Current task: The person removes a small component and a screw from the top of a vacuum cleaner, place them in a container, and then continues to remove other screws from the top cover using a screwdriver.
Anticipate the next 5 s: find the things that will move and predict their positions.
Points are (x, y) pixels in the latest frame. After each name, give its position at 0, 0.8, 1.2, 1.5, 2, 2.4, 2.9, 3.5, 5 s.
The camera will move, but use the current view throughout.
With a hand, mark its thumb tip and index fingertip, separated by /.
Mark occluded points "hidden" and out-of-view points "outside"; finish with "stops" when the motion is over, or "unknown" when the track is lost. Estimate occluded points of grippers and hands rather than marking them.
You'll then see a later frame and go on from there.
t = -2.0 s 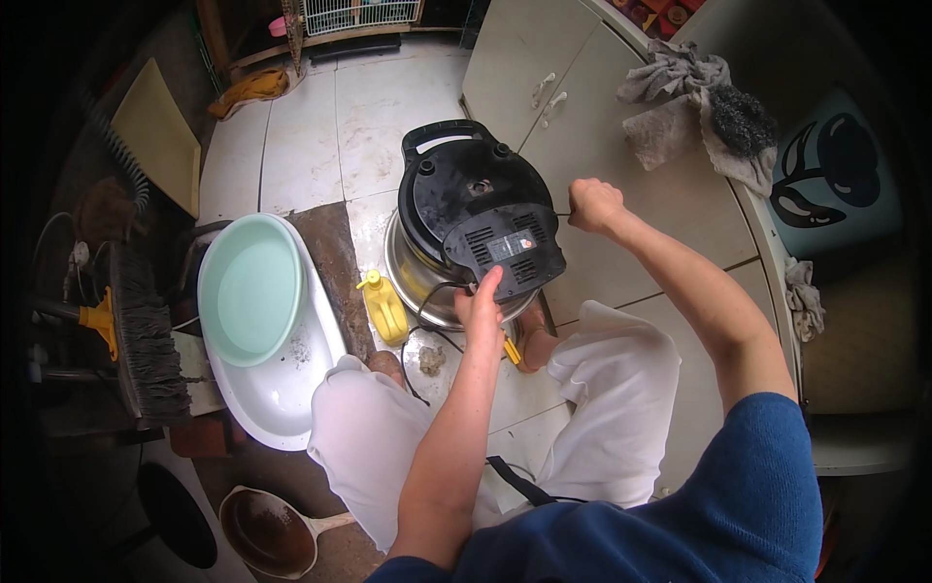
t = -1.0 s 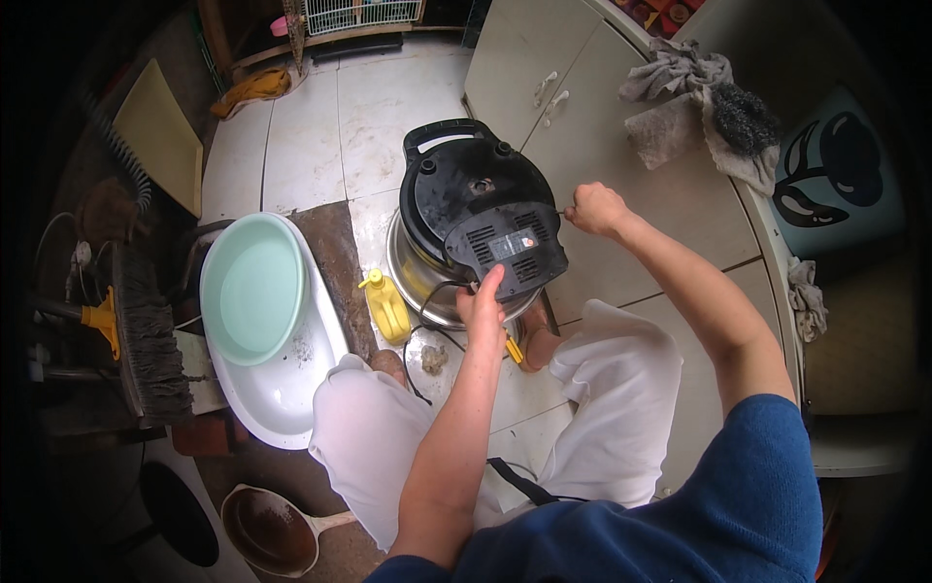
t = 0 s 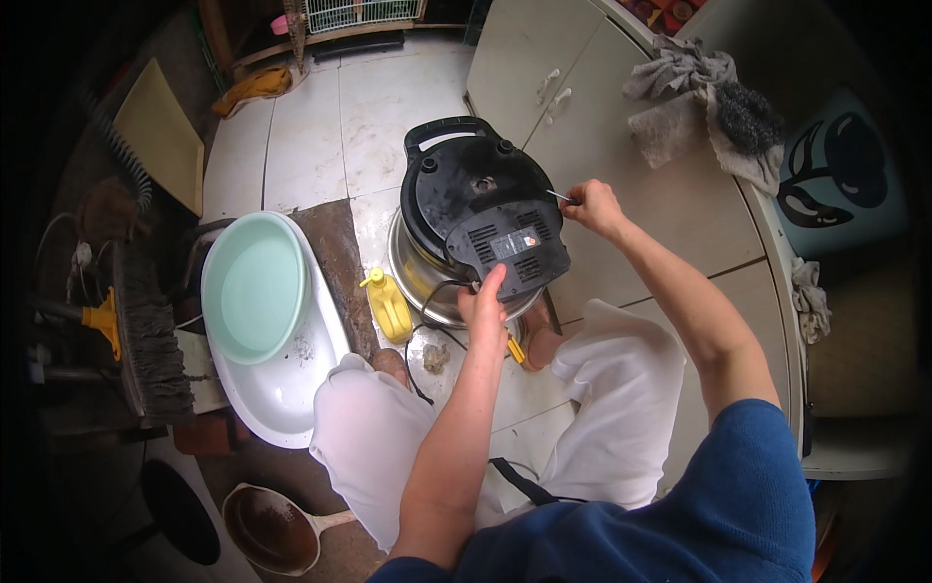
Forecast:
right hand: (564, 211)/(568, 204) (582, 213)/(581, 206) (578, 211)/(576, 205) (580, 209)/(574, 204) (578, 193)/(579, 196) (581, 201)/(577, 196) (581, 204)/(573, 197) (586, 210)/(578, 204) (576, 201)/(583, 203)

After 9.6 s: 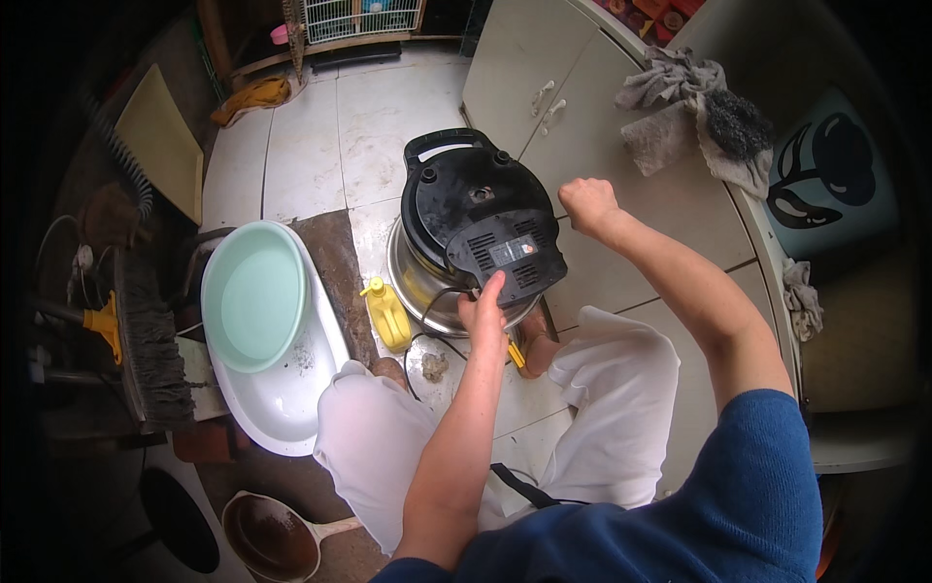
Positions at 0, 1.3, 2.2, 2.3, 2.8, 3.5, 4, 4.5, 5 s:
right hand: (582, 210)/(572, 209) (572, 210)/(569, 208) (579, 208)/(572, 204) (576, 205)/(569, 201) (559, 210)/(568, 204) (572, 211)/(569, 206) (575, 209)/(570, 206) (578, 206)/(580, 201) (583, 211)/(588, 205)

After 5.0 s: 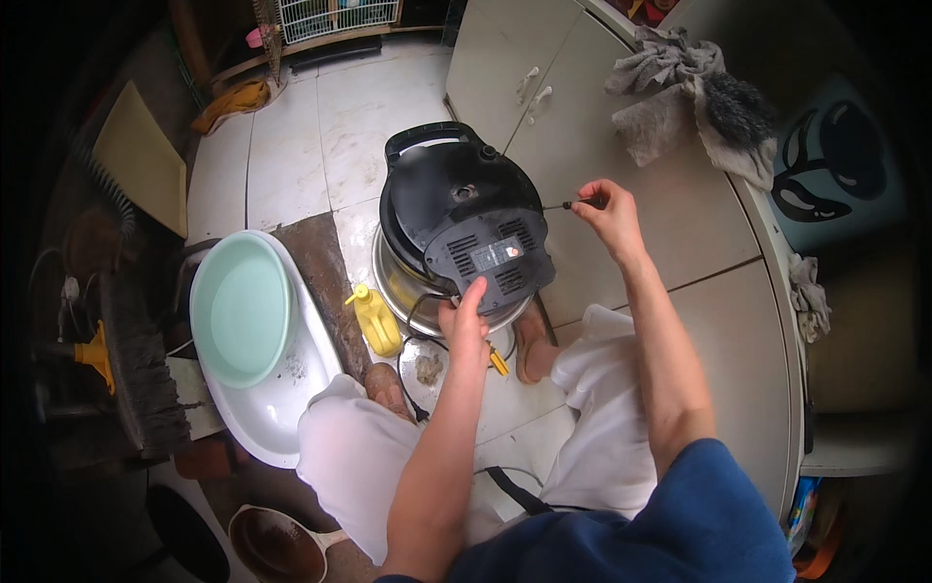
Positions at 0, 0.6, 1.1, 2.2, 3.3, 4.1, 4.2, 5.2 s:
small black-handled screwdriver: (578, 204) (576, 210) (564, 211) (558, 216) (555, 216) stops
right hand: (575, 205)/(580, 199) (575, 203)/(583, 205) (566, 206)/(573, 204) (556, 216)/(558, 221) (553, 219)/(560, 228) (558, 212)/(564, 212) (557, 211)/(561, 212) (553, 217)/(552, 222)

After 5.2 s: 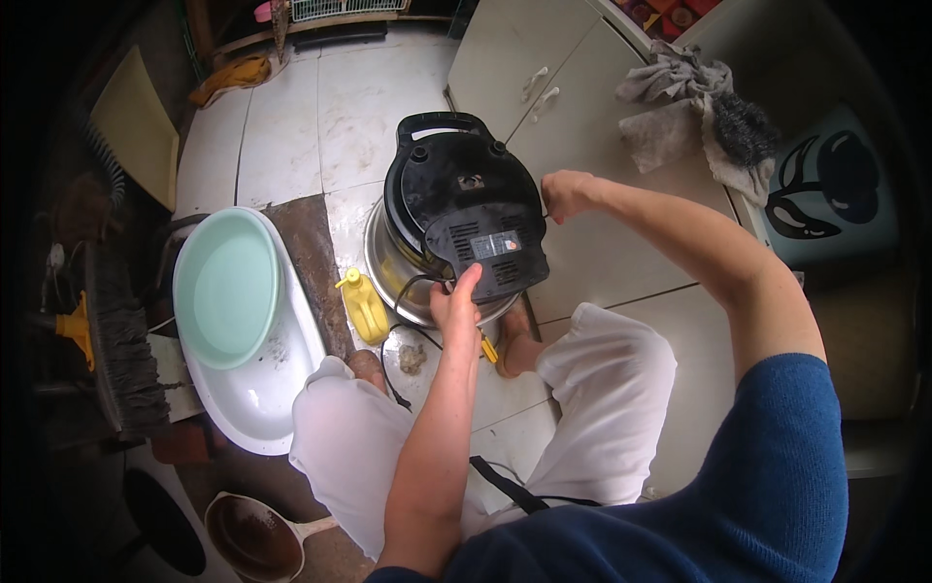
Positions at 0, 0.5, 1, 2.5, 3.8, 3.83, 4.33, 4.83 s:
small black-handled screwdriver: (550, 213) (552, 213) (581, 205) (558, 209) (562, 210) (562, 210) (553, 210) (573, 205)
right hand: (554, 213)/(552, 219) (567, 214)/(573, 216) (576, 212)/(575, 208) (559, 210)/(560, 214) (557, 209)/(561, 215) (556, 207)/(560, 211) (567, 212)/(569, 210) (556, 205)/(566, 212)

